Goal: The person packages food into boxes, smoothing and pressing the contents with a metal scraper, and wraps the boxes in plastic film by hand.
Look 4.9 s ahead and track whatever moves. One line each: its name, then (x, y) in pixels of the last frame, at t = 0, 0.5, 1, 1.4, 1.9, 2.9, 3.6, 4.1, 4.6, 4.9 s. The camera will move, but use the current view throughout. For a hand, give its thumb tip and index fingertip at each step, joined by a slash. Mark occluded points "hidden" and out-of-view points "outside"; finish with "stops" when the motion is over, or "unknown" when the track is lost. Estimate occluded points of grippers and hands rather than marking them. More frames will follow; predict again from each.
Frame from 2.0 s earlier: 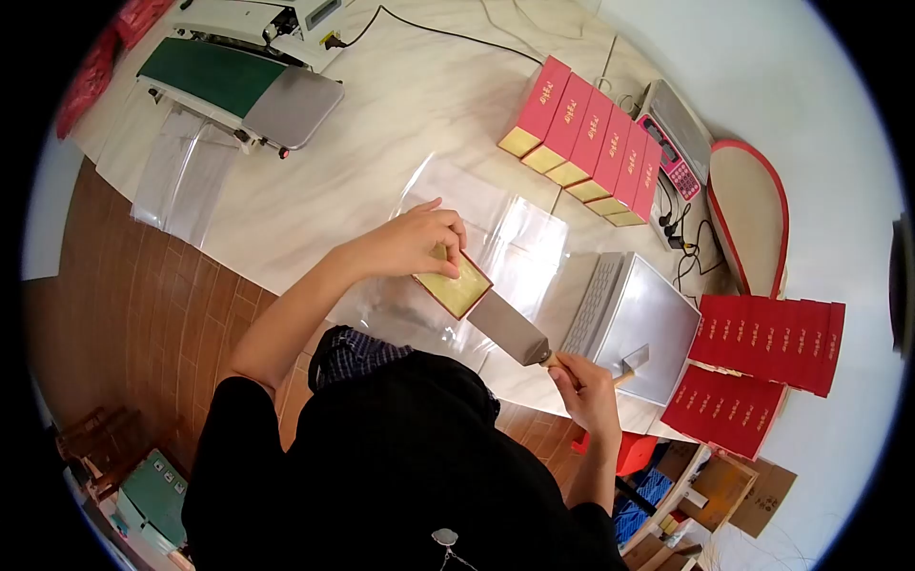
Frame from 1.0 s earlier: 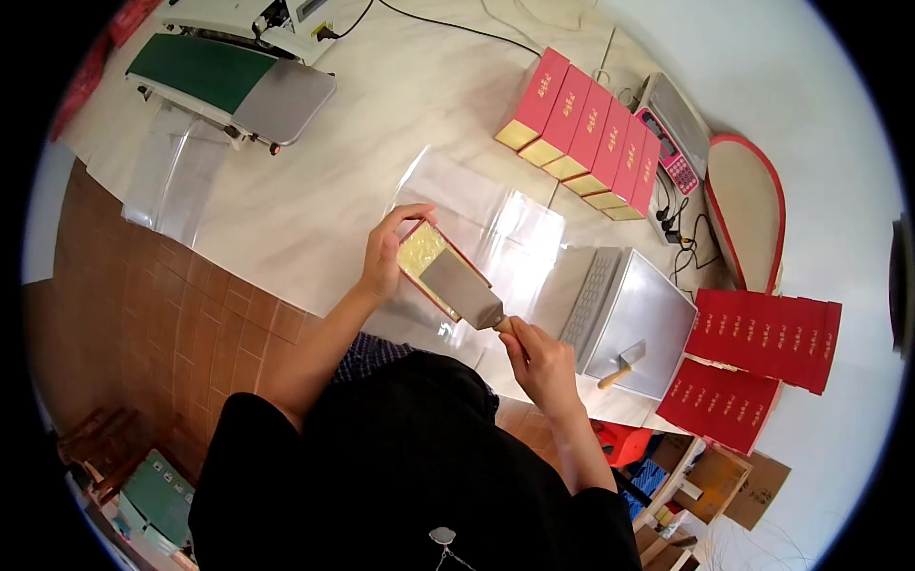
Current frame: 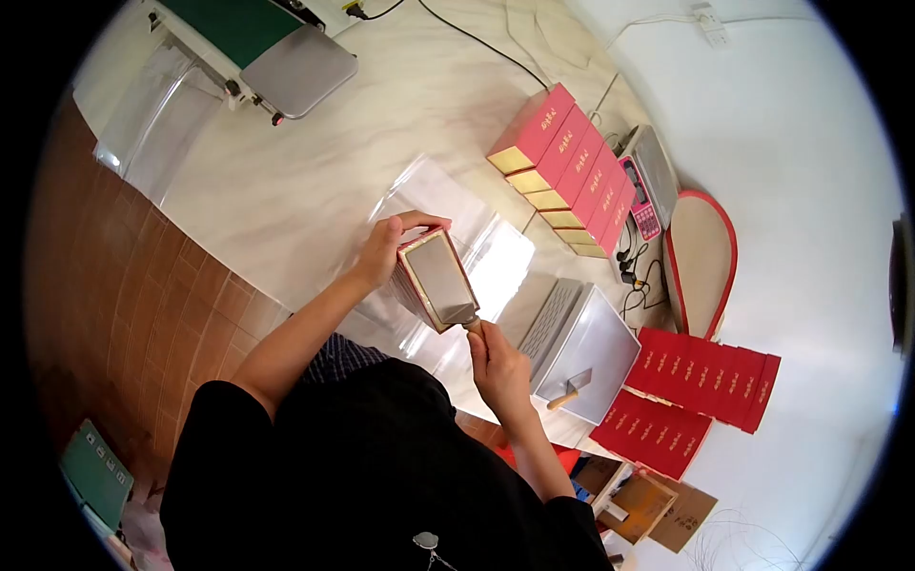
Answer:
red gift box with gold ends: (429, 280) (433, 284) (433, 283) (431, 276) (405, 270) (447, 160) (522, 108) stops
metal scraper with wooden handle: (453, 300) (453, 303) (456, 296) (456, 299) (595, 340) (582, 355) stops
left hand: (390, 214)/(442, 226) (399, 218)/(441, 227) (398, 214)/(430, 219) (397, 211)/(429, 210) (412, 289)/(418, 216) (440, 140)/(446, 158) (372, 185)/(379, 194) (404, 230)/(408, 238) (451, 295)/(449, 298) (506, 334)/(503, 329)
right hand: (469, 335)/(476, 328) (466, 338)/(479, 339) (466, 327)/(481, 330) (469, 330)/(481, 333) (596, 355)/(579, 359) (471, 186)/(500, 168) (498, 135)/(519, 122) (451, 370)/(465, 356) (586, 452)/(600, 460) (649, 477)/(649, 494)

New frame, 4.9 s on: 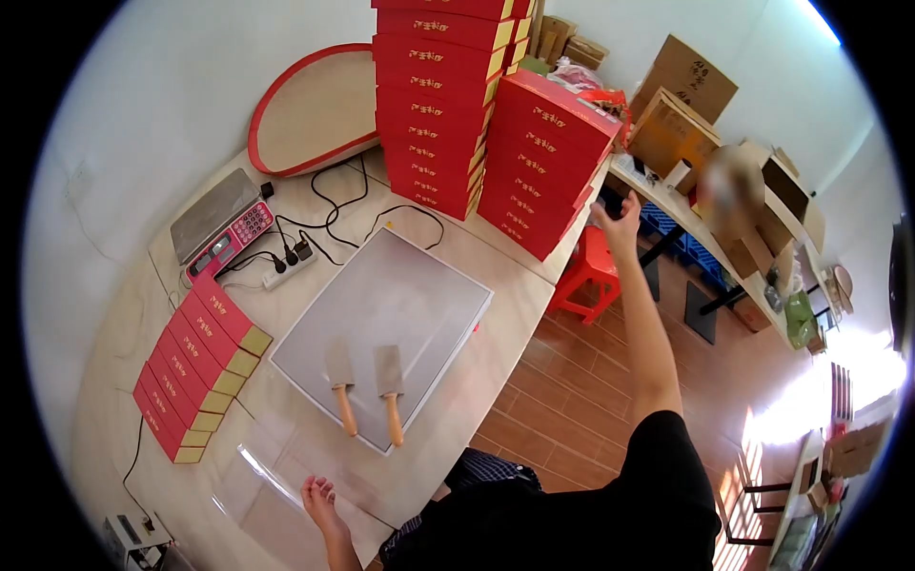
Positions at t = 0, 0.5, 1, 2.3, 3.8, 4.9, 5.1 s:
red gift box with gold ends: (558, 114) (558, 105) (571, 181) (309, 532) (271, 511) stops
clear plastic film sheet: (293, 507) (293, 507) (293, 507) (293, 507) (293, 507) (288, 536) (284, 537)
left hand: (312, 482)/(314, 476) (309, 457)/(307, 448) (530, 242)/(512, 240) (310, 570)/(274, 558) (295, 540)/(259, 533) (272, 539)/(246, 531) (266, 539)/(240, 528)
right hand: (591, 205)/(631, 192) (589, 139)/(621, 116) (590, 241)/(632, 214) (304, 542)/(292, 501) (275, 526)/(252, 497) (271, 526)/(249, 502) (273, 559)/(243, 536)

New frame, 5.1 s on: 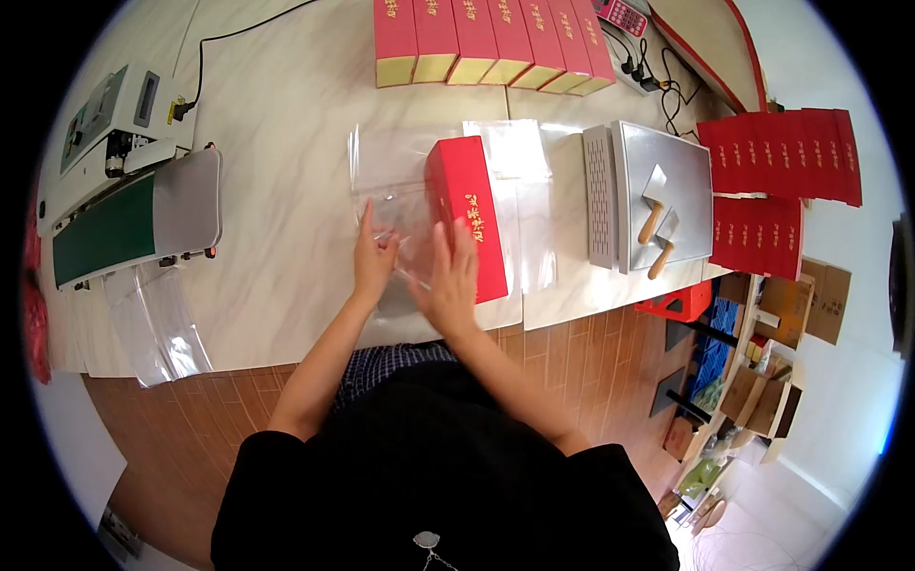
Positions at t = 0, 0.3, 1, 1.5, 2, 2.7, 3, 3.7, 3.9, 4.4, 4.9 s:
red gift box with gold ends: (466, 217) (466, 217) (466, 217) (477, 217) (476, 215) (457, 239) (441, 289) (445, 294) (445, 287) (442, 235) (440, 234)
clear plastic film sheet: (417, 250) (435, 253) (452, 232) (467, 222) (469, 219) (449, 241) (434, 267) (440, 256) (439, 251) (439, 225) (441, 232)
left hand: (392, 237)/(365, 199) (416, 241)/(395, 193) (427, 152)/(423, 107) (452, 147)/(428, 99) (468, 183)/(433, 150) (362, 174)/(388, 181) (357, 196)/(374, 212) (433, 206)/(428, 207) (436, 211)/(438, 205) (427, 220)/(441, 201) (423, 241)/(441, 214)
right hand: (414, 272)/(445, 223) (398, 271)/(441, 229) (469, 298)/(477, 298) (493, 292)/(498, 295) (494, 287)/(504, 285) (461, 271)/(467, 229) (456, 308)/(426, 289) (463, 313)/(431, 297) (464, 309)/(432, 291) (460, 255)/(435, 218) (470, 269)/(453, 251)

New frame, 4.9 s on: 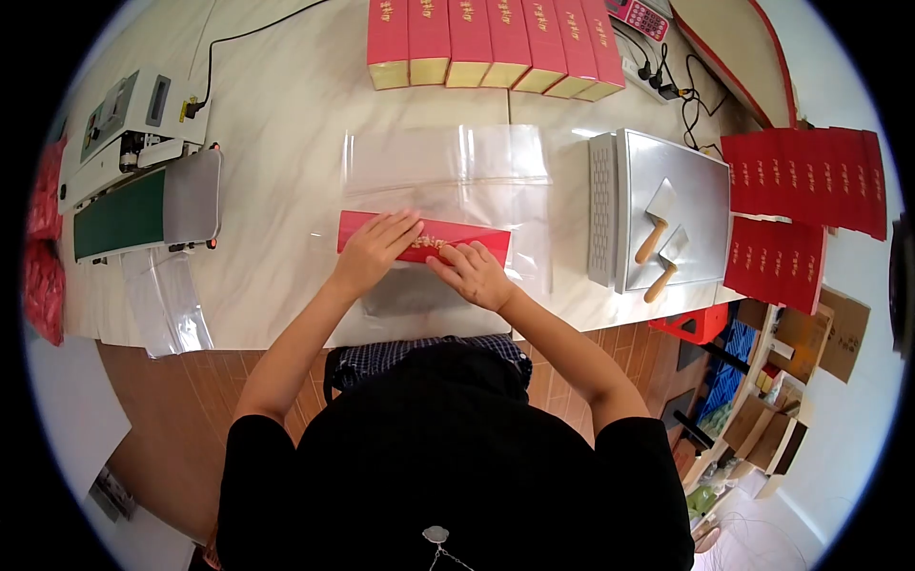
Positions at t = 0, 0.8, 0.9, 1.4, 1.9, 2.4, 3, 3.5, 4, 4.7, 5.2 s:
left hand: (400, 247)/(418, 222) (398, 250)/(414, 228) (397, 249)/(414, 227) (374, 247)/(383, 227) (333, 212)/(338, 221) (330, 212)/(337, 223) (407, 266)/(419, 241) (409, 276)/(419, 238) (396, 269)/(396, 255) (397, 263)/(398, 248) (401, 262)/(400, 247)
right hand: (448, 277)/(430, 258) (561, 263)/(562, 265) (567, 272)/(565, 269) (451, 276)/(458, 235) (454, 274)/(457, 235) unknown

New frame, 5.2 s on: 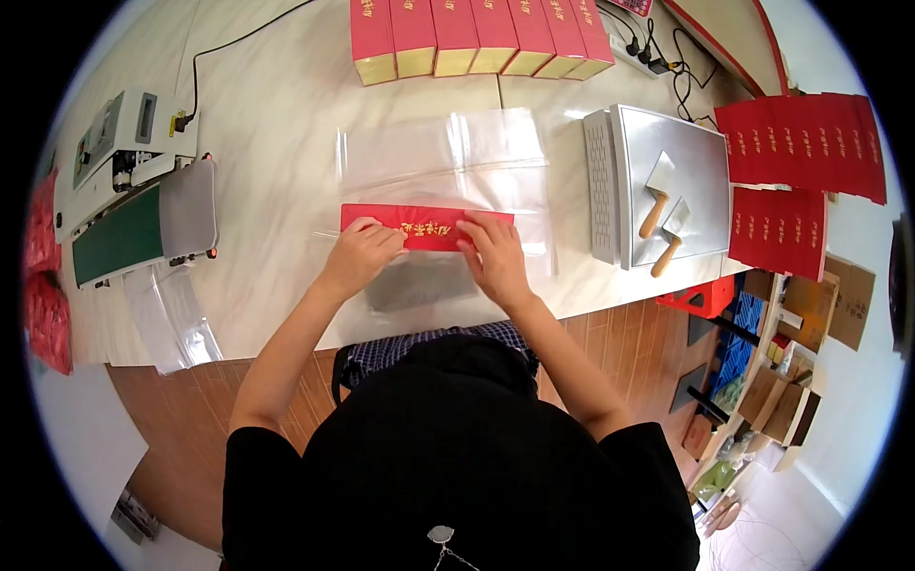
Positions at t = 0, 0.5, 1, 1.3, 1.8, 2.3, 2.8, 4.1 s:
left hand: (403, 254)/(401, 239) (401, 257)/(393, 250) (406, 252)/(401, 237) (405, 252)/(403, 231) (403, 236)/(397, 228) (381, 238)/(371, 230) (355, 240)/(350, 234) (355, 232)/(344, 232)
right hand: (456, 256)/(460, 222) (450, 253)/(419, 217) (461, 291)/(459, 260) (505, 277)/(504, 274) (467, 244)/(475, 221) (444, 235)/(448, 230) (444, 236)/(446, 229) (489, 227)/(495, 222)

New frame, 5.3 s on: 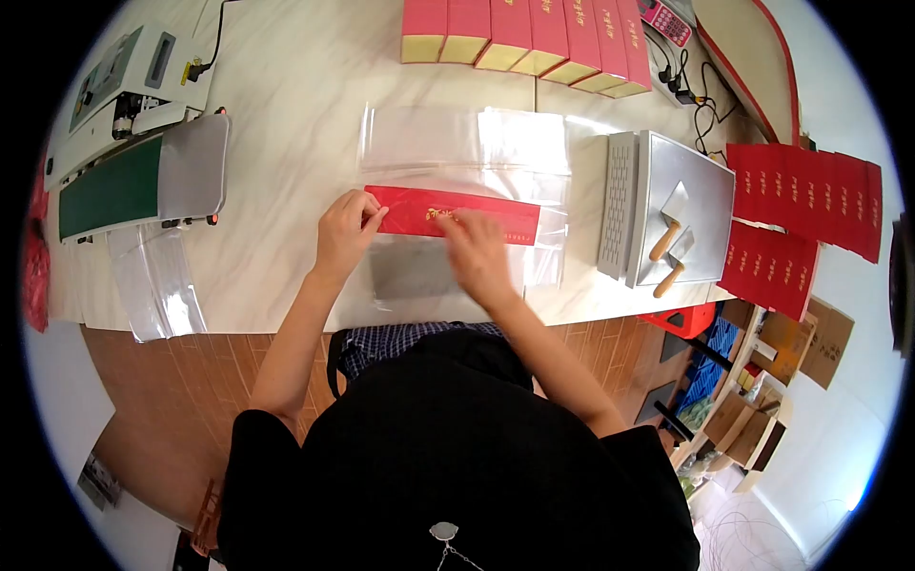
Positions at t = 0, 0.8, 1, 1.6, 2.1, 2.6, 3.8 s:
metal scraper with wooden handle: (671, 218) (671, 218) (671, 218) (671, 218) (671, 218) (672, 213) (479, 209)
left hand: (383, 209)/(370, 213) (366, 206)/(363, 207) (360, 203)/(360, 207) (334, 184)/(320, 171) (404, 204)/(400, 186) stops
right hand: (453, 242)/(446, 216) (429, 238)/(412, 202) (429, 237)/(414, 199) (427, 239)/(413, 203) (453, 222)/(447, 192) (665, 229)/(672, 237) (516, 221)/(513, 213)

